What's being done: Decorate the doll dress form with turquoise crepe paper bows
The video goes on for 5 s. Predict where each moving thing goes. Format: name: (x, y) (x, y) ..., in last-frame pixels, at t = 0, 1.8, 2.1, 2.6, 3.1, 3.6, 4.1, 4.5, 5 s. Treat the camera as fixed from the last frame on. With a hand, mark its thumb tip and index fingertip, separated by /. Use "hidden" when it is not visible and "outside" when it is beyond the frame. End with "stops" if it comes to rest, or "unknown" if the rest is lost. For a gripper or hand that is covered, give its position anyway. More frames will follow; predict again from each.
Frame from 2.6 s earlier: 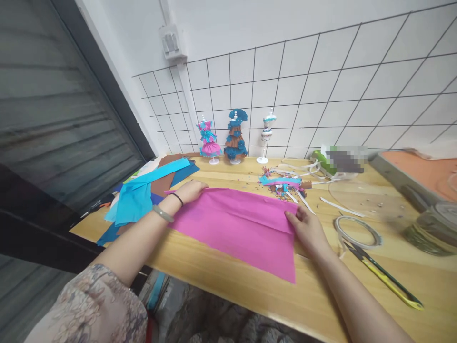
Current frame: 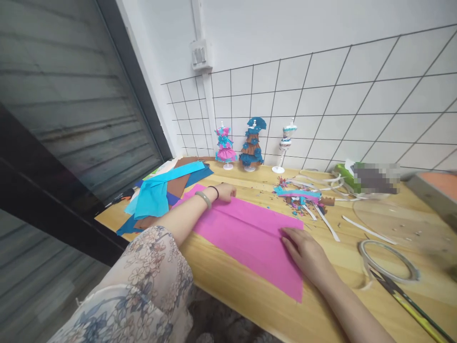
bright pink crepe paper sheet: (241, 234) (243, 243) (247, 229) (240, 228) (239, 226) (239, 221) (247, 224) (243, 238) (219, 260)
turquoise crepe paper sheet: (159, 187) (159, 187) (159, 187) (159, 187) (216, 181) (205, 167) (196, 210) (192, 242) (182, 253)
left hand: (229, 199)/(234, 198) (219, 212)/(216, 208) (213, 202)/(214, 204) (206, 211)/(212, 212) (210, 186)/(217, 185) (193, 165)/(193, 161) (189, 225)/(196, 218) (184, 229)/(195, 219) (206, 249)/(207, 225)
right hand: (285, 238)/(279, 231) (284, 257)/(279, 243) (292, 251)/(284, 248) (277, 253)/(275, 248) (274, 253)/(271, 239) (278, 248)/(275, 250) (274, 249)/(269, 236) (261, 263)/(250, 254) (216, 275)/(212, 249)

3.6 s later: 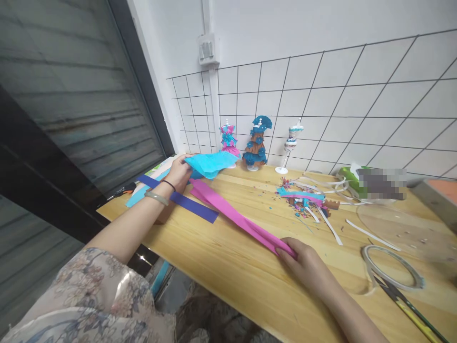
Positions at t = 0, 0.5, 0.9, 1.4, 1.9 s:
bright pink crepe paper sheet: (241, 220) (248, 224) (245, 238) (220, 258) (198, 238)
turquoise crepe paper sheet: (209, 164) (198, 207) (194, 240) (184, 250) (171, 272)
left hand: (196, 162)/(197, 158) (190, 222)/(197, 215) (185, 226)/(196, 216) (207, 247)/(208, 223) (201, 239)/(192, 211)
right hand: (279, 249)/(276, 251) (276, 250)/(270, 237) (263, 263)/(251, 253) (216, 273)/(213, 247) (204, 299)/(202, 263)

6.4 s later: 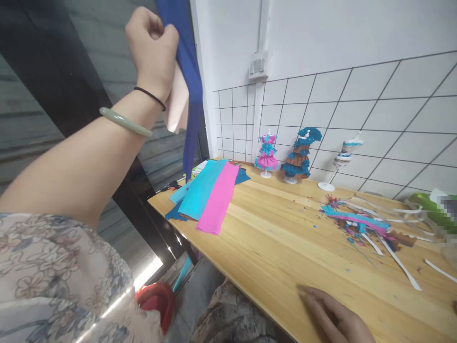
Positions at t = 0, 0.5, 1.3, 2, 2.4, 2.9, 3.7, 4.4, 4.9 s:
navy blue crepe paper strip: (189, 67) (264, 194) (303, 256) (305, 249) stops
pale peach crepe paper sheet: (178, 100) (262, 146) (222, 197) (321, 329) (311, 308) (311, 297) (312, 301) (299, 264) (297, 259)
left hand: (169, 35)/(160, 37) (245, 125)/(239, 131) (216, 172)/(217, 165) (295, 307)/(313, 294) (280, 270)/(278, 271) (253, 244)/(261, 241) (268, 237)/(273, 228) (257, 198)/(260, 197) (275, 215)/(268, 199)
right hand: (306, 302)/(299, 292) (290, 282)/(278, 261) (338, 284)/(334, 269) outside outside outside outside (372, 331)/(359, 317) (368, 314)/(362, 322)

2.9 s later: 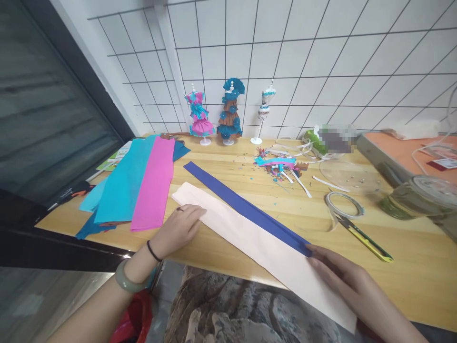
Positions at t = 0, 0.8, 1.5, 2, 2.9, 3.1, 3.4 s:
navy blue crepe paper strip: (243, 207) (243, 207) (243, 207) (243, 207) (243, 207) (243, 207) (239, 194)
pale peach crepe paper sheet: (253, 244) (255, 245) (242, 221) (241, 216) (240, 217) (238, 217) (235, 209)
left hand: (200, 221)/(207, 215) (214, 207)/(218, 197) (197, 172)/(201, 170) (219, 183)/(210, 169) (219, 185)/(209, 174) (219, 185)/(209, 174) (213, 179)/(206, 174)
right hand: (313, 264)/(305, 251) (321, 279)/(320, 285) (292, 247)/(284, 239) (289, 235)/(286, 241) (271, 227)/(269, 226) (265, 222)/(262, 222) (258, 218)/(254, 218)

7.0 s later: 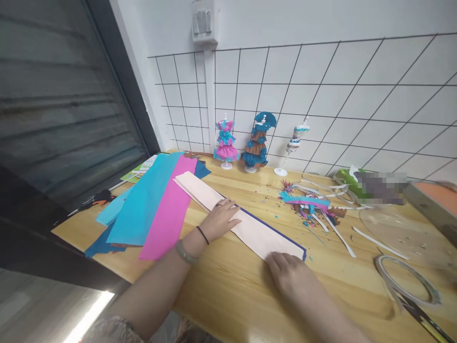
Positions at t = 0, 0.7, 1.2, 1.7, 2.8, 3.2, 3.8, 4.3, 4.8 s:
pale peach crepe paper sheet: (239, 220) (239, 221) (252, 225) (255, 236) (246, 234) (245, 234) (247, 236) (248, 237) (249, 231)
left hand: (242, 221)/(245, 211) (246, 228)/(250, 221) (234, 206)/(240, 201) (237, 207)/(241, 201) (253, 266)/(258, 229) (253, 259)/(257, 233) (250, 267)/(259, 235) (253, 259)/(256, 238) (253, 234)/(255, 227)
right hand: (275, 265)/(271, 270) (292, 235)/(287, 239) (310, 226)/(308, 227) (313, 228)/(311, 229) (272, 255)/(267, 232) (275, 252)/(269, 236) (300, 237)/(296, 231) (300, 239)/(297, 236) (309, 233)/(307, 235)

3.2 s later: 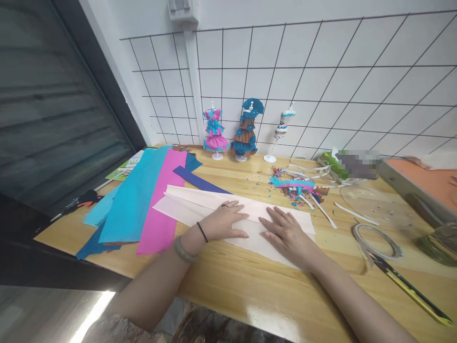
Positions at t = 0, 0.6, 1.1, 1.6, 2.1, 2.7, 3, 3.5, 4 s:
pale peach crepe paper sheet: (239, 220) (242, 222) (242, 223) (243, 217) (243, 215) (243, 215) (245, 212) (250, 207) (252, 209)
left hand: (248, 241)/(250, 218) (246, 249)/(252, 220) (248, 242)/(250, 222) (247, 219)/(248, 212) (251, 247)/(250, 234) (254, 238)/(254, 241) (247, 218)/(249, 214) (239, 215)/(240, 209) (239, 216)/(240, 208)
right hand: (268, 233)/(261, 220) (289, 218)/(286, 212) (290, 219)/(287, 216) (297, 213)/(296, 215) (300, 212)/(299, 211) (301, 211)/(299, 210) (305, 207)/(302, 206) (309, 208)/(306, 210) (306, 212)/(306, 218)

